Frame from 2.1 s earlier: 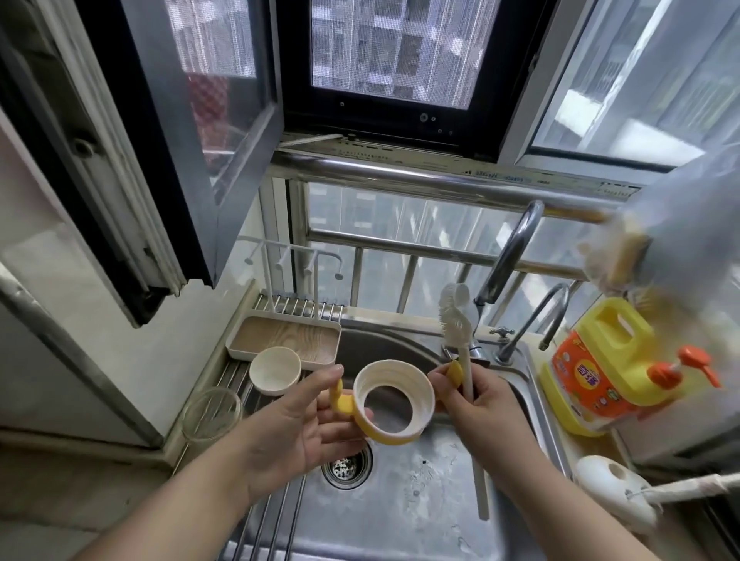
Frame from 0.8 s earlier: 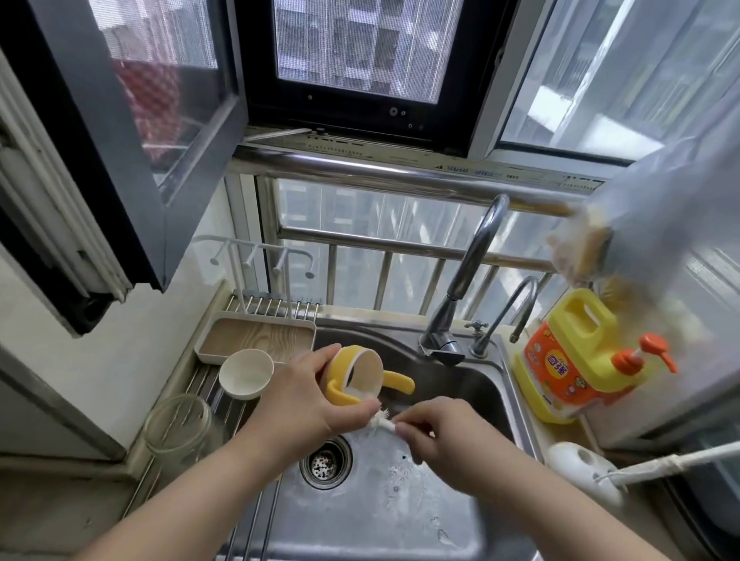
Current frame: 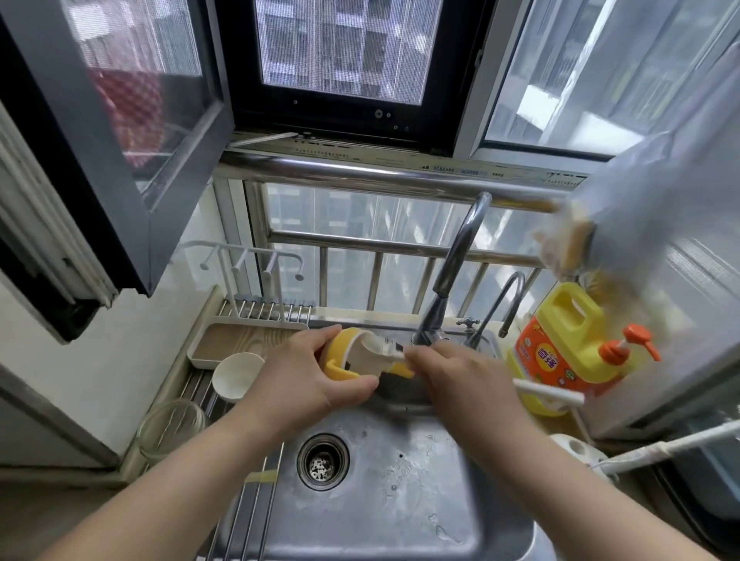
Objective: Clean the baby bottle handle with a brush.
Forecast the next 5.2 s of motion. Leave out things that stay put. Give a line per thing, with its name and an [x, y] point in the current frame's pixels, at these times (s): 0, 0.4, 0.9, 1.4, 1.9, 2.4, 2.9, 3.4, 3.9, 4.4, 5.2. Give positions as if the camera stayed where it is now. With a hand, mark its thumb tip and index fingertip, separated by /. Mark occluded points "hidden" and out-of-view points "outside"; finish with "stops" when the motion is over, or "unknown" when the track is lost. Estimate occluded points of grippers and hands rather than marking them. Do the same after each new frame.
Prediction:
yellow and white bottle handle ring: [351, 355] [355, 355] [361, 346] [364, 349] [368, 341] [345, 371] [342, 404] [332, 376] [343, 356] [346, 350] [336, 344]
white bottle brush with rounded head: [399, 357] [384, 409] [385, 399] [394, 396] [407, 370] [433, 346] [378, 340] [404, 402] [377, 401] [376, 368] [380, 390]
left hand: [385, 390]/[359, 328] [380, 393]/[350, 319] [386, 388]/[354, 303] [388, 392]/[355, 307] [390, 388]/[358, 303] [365, 414]/[334, 342] [330, 378]/[337, 392] [338, 364]/[339, 358] [356, 359]/[357, 338] [350, 349]/[359, 333] [339, 341]/[345, 326]
right hand: [417, 377]/[410, 367] [389, 405]/[387, 427] [390, 397]/[397, 424] [398, 392]/[407, 414] [412, 368]/[423, 383] [419, 371]/[428, 370] [385, 357]/[397, 370] [410, 408]/[396, 405] [390, 408]/[370, 403] [409, 409]/[379, 380] [389, 401]/[382, 427]

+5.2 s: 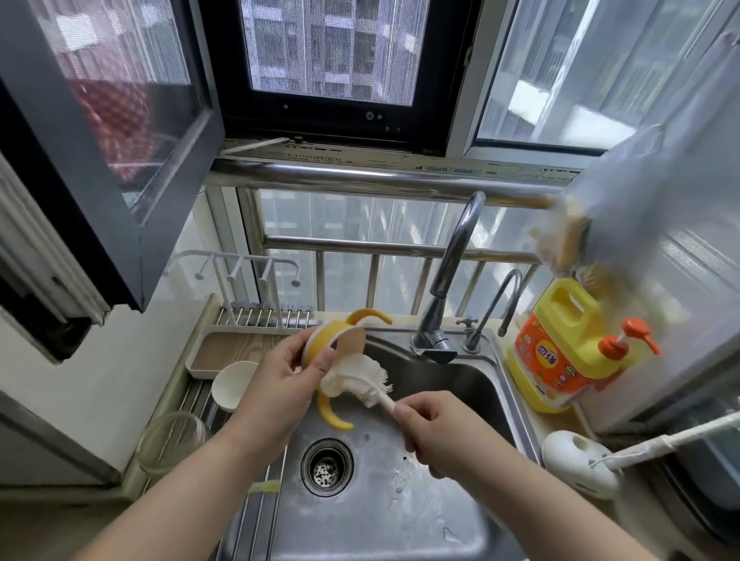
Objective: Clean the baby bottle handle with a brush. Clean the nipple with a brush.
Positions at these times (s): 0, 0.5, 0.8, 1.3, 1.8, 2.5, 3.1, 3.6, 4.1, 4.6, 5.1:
yellow and white bottle handle ring: [334, 350] [346, 378] [358, 374] [339, 371] [336, 372] [344, 354] [350, 367] [260, 435] [181, 534] [204, 532] [221, 531]
white bottle brush with rounded head: [380, 396] [389, 382] [401, 374] [419, 377] [382, 405] [397, 360] [391, 371] [373, 423] [338, 449] [319, 458] [324, 454]
left hand: [337, 348]/[342, 332] [349, 381]/[331, 344] [367, 376]/[375, 353] [350, 368]/[353, 332] [359, 392]/[361, 331] [362, 379]/[362, 316] [367, 389]/[362, 325] [309, 402]/[300, 379] [263, 498]/[199, 467] [276, 498]/[201, 484] [285, 510]/[211, 480]
right hand: [390, 406]/[384, 433] [394, 409]/[394, 430] [405, 397]/[413, 423] [426, 389]/[425, 399] [391, 401]/[398, 427] [404, 366]/[405, 376] [402, 379]/[412, 397] [380, 421]/[385, 457] [347, 446]/[358, 476] [326, 458]/[334, 483] [330, 455]/[337, 481]

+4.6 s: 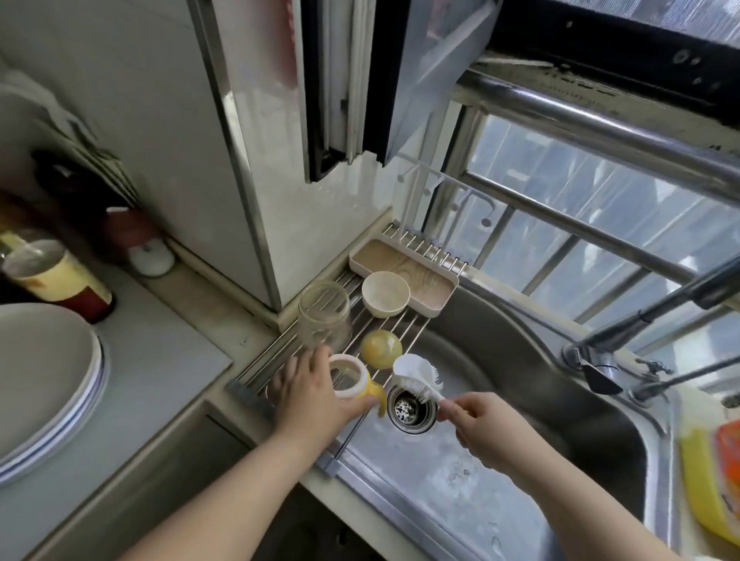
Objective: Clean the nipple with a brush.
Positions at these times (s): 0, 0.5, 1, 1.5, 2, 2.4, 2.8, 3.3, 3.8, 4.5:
yellow and white bottle handle ring: [349, 378] [356, 387] [363, 373] [441, 428] stops
white bottle brush with rounded head: [432, 392] [437, 392] [441, 385] [483, 392] [476, 364] [546, 359] [600, 401] [588, 363] [606, 358] [650, 365]
yellowish bottle nipple: [380, 348] [380, 348] [380, 348] [391, 348] [419, 355] [494, 374] [531, 390] [533, 358] [538, 325] [569, 351]
left hand: [381, 399]/[330, 350] [381, 414]/[337, 352] [380, 409]/[341, 343] [374, 341]/[382, 337] [412, 361]/[413, 346] [480, 327]/[473, 354] [538, 396]/[548, 393] [558, 368]/[573, 352] [545, 332]/[553, 320] [584, 370]/[571, 334]
right hand: [439, 397]/[436, 422] [443, 397]/[438, 422] [446, 392]/[441, 415] [487, 400]/[478, 419] [458, 369]/[464, 392] [511, 370]/[529, 399] [618, 419]/[586, 404] [610, 383]/[586, 366] [623, 382]/[589, 353] [653, 389]/[629, 362]

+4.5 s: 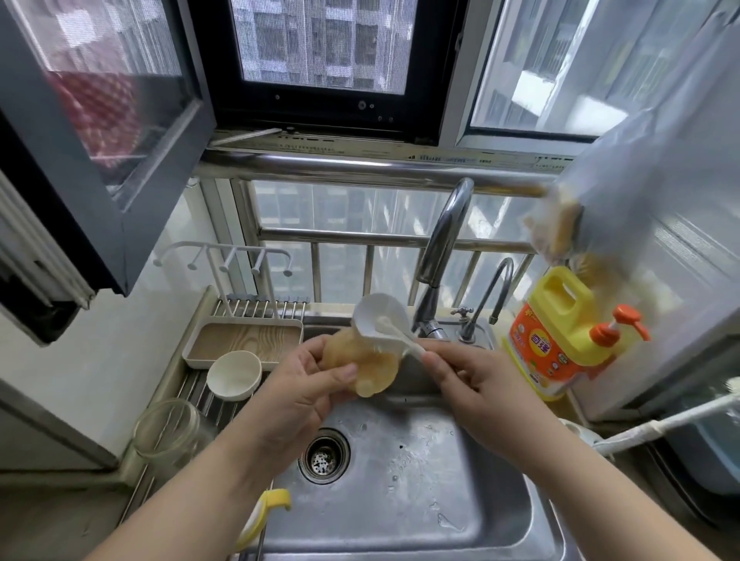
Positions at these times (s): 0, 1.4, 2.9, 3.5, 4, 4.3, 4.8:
white bottle brush with rounded head: [408, 344] [408, 370] [424, 352] [387, 362] [431, 378] [437, 337] [387, 332]
yellowish bottle nipple: [361, 362] [339, 352] [353, 358] [361, 387] [349, 351] [365, 355] [358, 405]
left hand: [369, 374]/[364, 344] [349, 347]/[367, 340] [361, 369]/[368, 345] [375, 390]/[377, 363] [331, 342]/[352, 333] [365, 369]/[373, 347] [358, 366]/[371, 386]
right hand: [419, 357]/[395, 350] [420, 376]/[398, 382] [429, 367]/[411, 378] [407, 362]/[390, 358] [431, 397]/[413, 406] [401, 374]/[409, 356] [387, 385]/[378, 390]

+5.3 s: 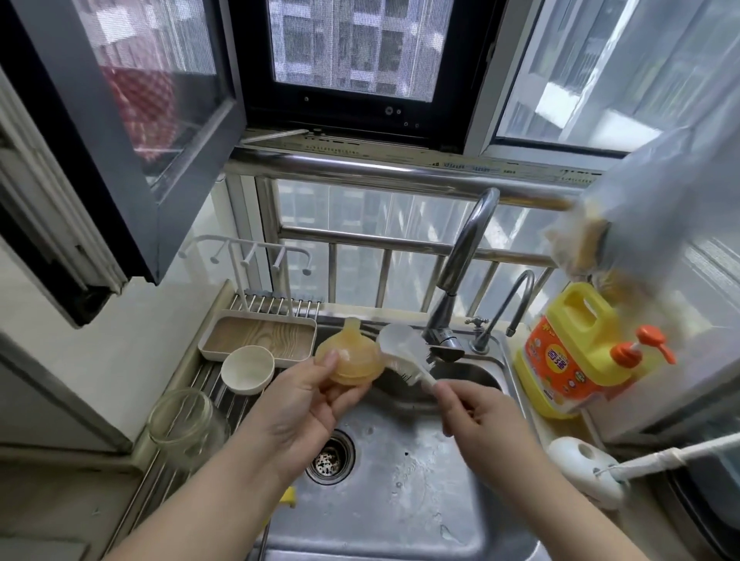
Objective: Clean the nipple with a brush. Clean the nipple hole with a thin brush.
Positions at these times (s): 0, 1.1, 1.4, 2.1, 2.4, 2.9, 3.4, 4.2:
white bottle brush with rounded head: [422, 374] [247, 393] [224, 403] [233, 409] [226, 404] [226, 404] [226, 404] hidden
yellowish bottle nipple: [349, 355] [187, 433] [176, 446] [217, 457] [249, 446] [244, 428] [244, 428] hidden
thin wire brush: [601, 471] hidden hidden hidden hidden hidden hidden [617, 445]
left hand: [343, 355]/[358, 351] [175, 436]/[184, 418] [157, 452]/[172, 434] [206, 460]/[204, 444] [238, 445]/[236, 428] [202, 456]/[202, 442] [386, 396]/[390, 380] [576, 424]/[581, 413]
right hand: [428, 389]/[414, 406] [255, 407]/[254, 408] [235, 414]/[234, 418] [257, 392]/[249, 394] [258, 436]/[251, 420] [271, 413]/[265, 411] [418, 410]/[416, 402] [619, 459]/[615, 446]

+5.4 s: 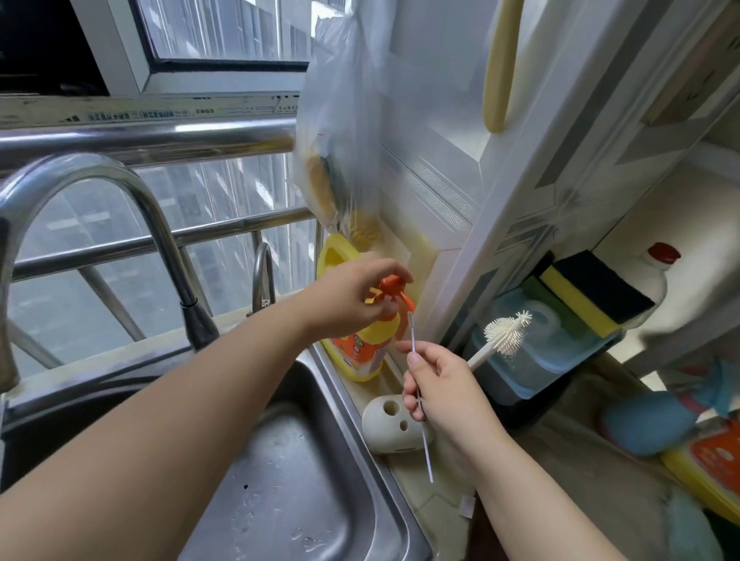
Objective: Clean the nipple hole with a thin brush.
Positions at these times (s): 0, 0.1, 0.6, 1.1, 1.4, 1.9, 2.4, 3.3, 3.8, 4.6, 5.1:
thin wire brush: [417, 382] [415, 382] [401, 371] [412, 377] [414, 373] [397, 395] [398, 389] [394, 384] [399, 401] outside outside
yellow dish soap jug with orange pump: [358, 324] [356, 322] [344, 330] [339, 347] [334, 343] [336, 366] [341, 365] [342, 363] [350, 365] [310, 398] [310, 398]
left hand: [396, 299]/[414, 279] [388, 287]/[408, 268] [361, 283]/[386, 265] [359, 283]/[391, 268] [361, 273]/[392, 262] [367, 339]/[398, 324] [378, 320]/[392, 312] [377, 320]/[390, 314] [395, 306]/[398, 296] outside outside
right hand: [410, 353]/[393, 348] [408, 353]/[390, 349] [394, 357]/[372, 347] [406, 371]/[385, 362] [410, 375]/[389, 366] [399, 399]/[373, 399] [399, 391]/[389, 400] [400, 385]/[385, 393] [410, 404]/[395, 420] outside outside

